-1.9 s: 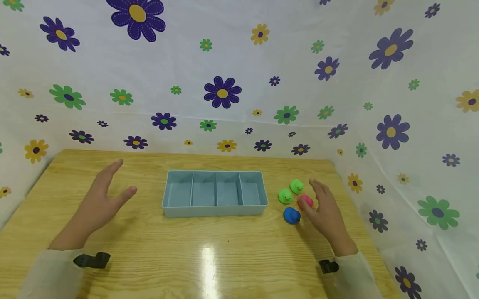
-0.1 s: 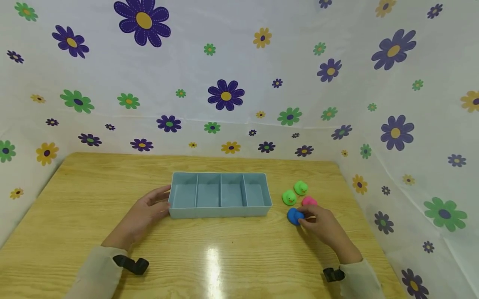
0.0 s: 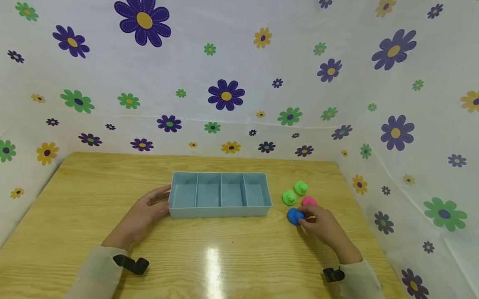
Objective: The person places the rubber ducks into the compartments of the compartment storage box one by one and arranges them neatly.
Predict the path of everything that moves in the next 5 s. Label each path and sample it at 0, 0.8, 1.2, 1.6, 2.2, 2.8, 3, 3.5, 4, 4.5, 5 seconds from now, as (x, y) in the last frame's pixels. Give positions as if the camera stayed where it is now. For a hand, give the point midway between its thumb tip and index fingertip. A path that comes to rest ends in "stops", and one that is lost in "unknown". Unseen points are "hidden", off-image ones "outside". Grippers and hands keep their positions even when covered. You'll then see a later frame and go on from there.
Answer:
blue rubber duck: (295, 217) (295, 209) (287, 199) (271, 189) (222, 183) (191, 185) (185, 186) (184, 194) (185, 196) stops
right hand: (297, 214) (299, 208) (291, 201) (275, 190) (226, 182) (194, 185) (188, 186) (186, 191) (186, 193) (186, 195) (203, 185)

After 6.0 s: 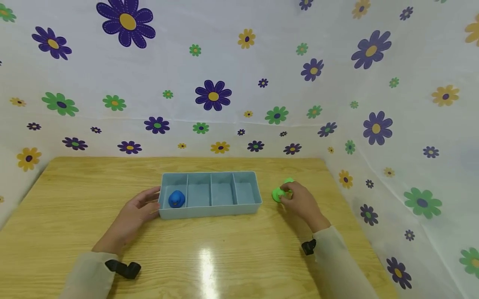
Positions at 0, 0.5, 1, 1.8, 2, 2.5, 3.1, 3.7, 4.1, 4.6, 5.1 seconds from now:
green rubber duck: (278, 194) (278, 195) (278, 195) (279, 196) (278, 194) (269, 187) (241, 180) (214, 183) (204, 188) (198, 192) (198, 196)
right hand: (280, 192) (281, 193) (280, 193) (280, 193) (280, 193) (271, 187) (245, 181) (218, 184) (207, 188) (201, 190) (201, 193)

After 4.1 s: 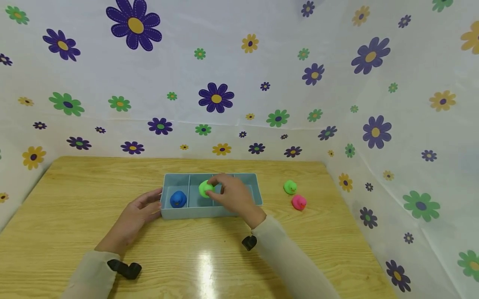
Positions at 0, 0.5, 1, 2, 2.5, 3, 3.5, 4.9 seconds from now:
green rubber duck: (206, 189) (200, 192) (200, 197) stops
right hand: (209, 188) (203, 191) (202, 193) (202, 194) (203, 190) (239, 169) (285, 173) (292, 187)

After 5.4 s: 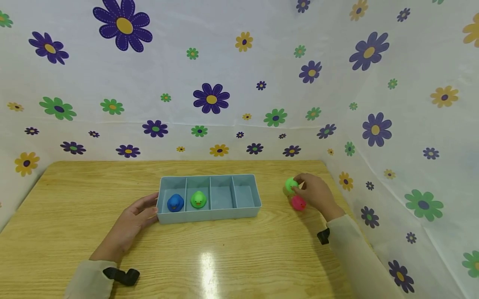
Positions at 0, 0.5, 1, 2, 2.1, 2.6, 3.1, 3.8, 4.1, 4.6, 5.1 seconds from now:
green rubber duck: (291, 185) (289, 183) (285, 182) (264, 182) (261, 182) (239, 184) (224, 189) (222, 195) stops
right hand: (292, 184) (290, 184) (285, 183) (267, 184) (264, 184) (243, 186) (229, 191) (224, 195) stops

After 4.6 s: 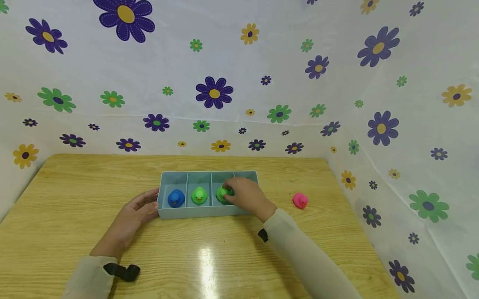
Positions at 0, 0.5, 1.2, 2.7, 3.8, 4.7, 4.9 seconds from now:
pink rubber duck: (300, 200) (300, 200) (300, 200) (300, 200) (295, 195) (282, 184) (279, 184)
right hand: (225, 193) (225, 192) (245, 186) (301, 198) (297, 193) (286, 186) (282, 186)

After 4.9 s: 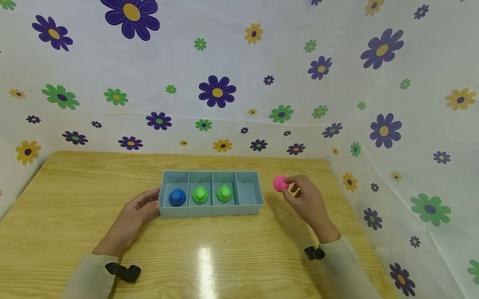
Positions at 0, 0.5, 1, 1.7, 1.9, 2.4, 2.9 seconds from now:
pink rubber duck: (281, 184) (268, 183) (254, 184) (250, 186) (249, 188) (247, 190) (246, 191)
right hand: (284, 186) (272, 186) (258, 187) (252, 186) (251, 187) stops

